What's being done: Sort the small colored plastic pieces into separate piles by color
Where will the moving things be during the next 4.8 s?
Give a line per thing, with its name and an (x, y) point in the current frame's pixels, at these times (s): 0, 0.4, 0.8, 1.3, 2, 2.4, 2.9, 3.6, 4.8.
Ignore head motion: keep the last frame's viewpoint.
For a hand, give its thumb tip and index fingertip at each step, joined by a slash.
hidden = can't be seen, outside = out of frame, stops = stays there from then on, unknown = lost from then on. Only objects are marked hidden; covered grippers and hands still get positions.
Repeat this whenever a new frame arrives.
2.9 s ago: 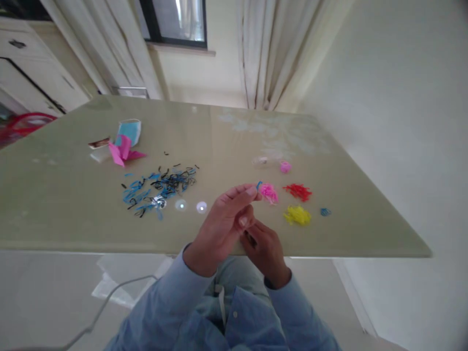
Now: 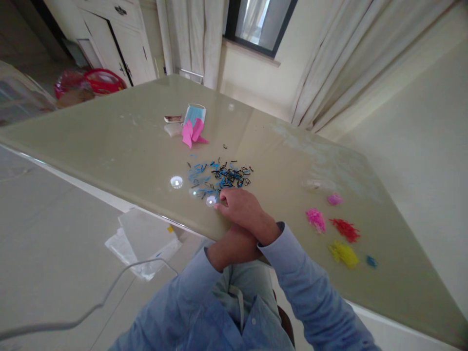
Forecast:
small blue plastic loop: hidden hidden (278, 197) (321, 214) (371, 261) (378, 269) hidden hidden hidden
right hand: (216, 204)/(220, 203) (224, 203)/(222, 208) (278, 200)/(274, 204) (324, 222)/(318, 219) (374, 266)/(374, 267) (382, 273)/(380, 275) (370, 271)/(365, 270) (317, 251)/(308, 249) (315, 250)/(308, 249)

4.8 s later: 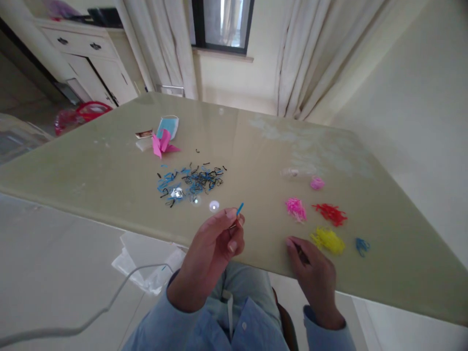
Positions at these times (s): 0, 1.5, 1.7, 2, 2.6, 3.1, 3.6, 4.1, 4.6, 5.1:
small blue plastic loop: (240, 209) (366, 251) hidden hidden hidden hidden hidden hidden hidden hidden
left hand: (236, 213)/(238, 224) (358, 240)/(354, 243) (365, 240)/(356, 241) (326, 231)/(324, 231) (246, 227)/(249, 230) (241, 224)/(247, 226) (242, 225)/(250, 223) (243, 227)/(251, 224) (243, 227)/(249, 226) (243, 226)/(245, 233)
right hand: (290, 242)/(288, 242) (287, 256)/(283, 255) (286, 255)/(283, 256) (292, 251)/(286, 251) (249, 218)/(245, 211) (188, 198)/(184, 195) (185, 197)/(188, 201) (183, 201)/(183, 197) (183, 194)/(185, 197) (203, 179)/(205, 179)

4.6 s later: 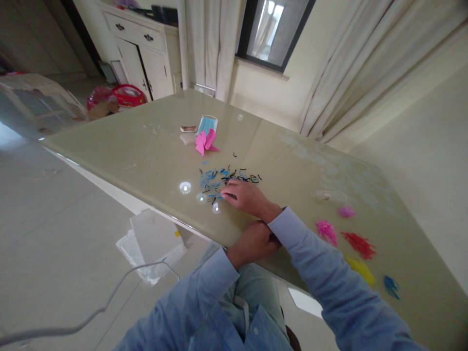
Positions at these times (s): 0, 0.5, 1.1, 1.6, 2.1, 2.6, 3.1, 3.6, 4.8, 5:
small blue plastic loop: hidden hidden (296, 233) (310, 211) (310, 211) (310, 211) (303, 213) (298, 214) (352, 216) (374, 230)
left hand: (278, 239)/(283, 239) (280, 238)/(282, 246) (287, 235)/(287, 239) (283, 231)/(284, 233) (283, 231)/(283, 232) (284, 229)/(283, 232) (284, 229)/(283, 231) (283, 230)/(284, 234) (283, 229)/(283, 229) (284, 229)/(282, 229)
right hand: (223, 195)/(223, 197) (260, 187)/(257, 186) (311, 243)/(304, 238) (329, 241)/(322, 238) (321, 250)/(314, 258) (315, 237)/(314, 231) (301, 210)/(296, 211) (301, 214)/(296, 216) (345, 223)/(341, 218) (365, 238)/(360, 231)

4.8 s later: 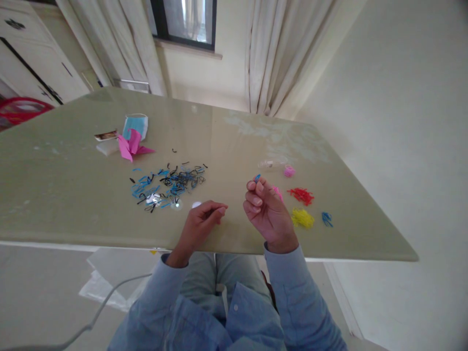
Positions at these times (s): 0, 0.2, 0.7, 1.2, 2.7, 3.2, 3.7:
small blue plastic loop: (257, 177) (276, 184) (329, 214) (330, 216) hidden hidden hidden
left hand: (225, 209)/(228, 209) (225, 209)/(227, 209) (229, 211)/(227, 212) (226, 211)/(225, 209) (159, 207)/(163, 203) (158, 204)/(162, 205) (160, 200)/(166, 202)
right hand: (258, 185)/(258, 182) (276, 193)/(275, 188) (331, 212)/(331, 212) (331, 218)/(329, 215) (246, 211)/(247, 204) stops

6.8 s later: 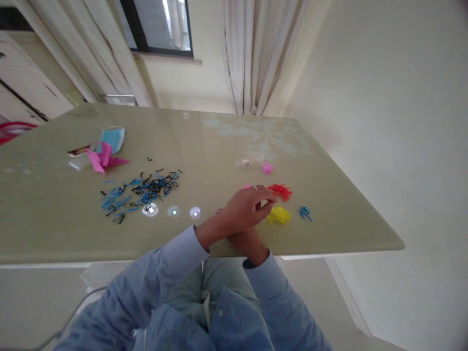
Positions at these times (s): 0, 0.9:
left hand: (271, 203)/(275, 205) (167, 229)/(173, 230)
right hand: (220, 218)/(211, 213) (196, 214)/(196, 210)

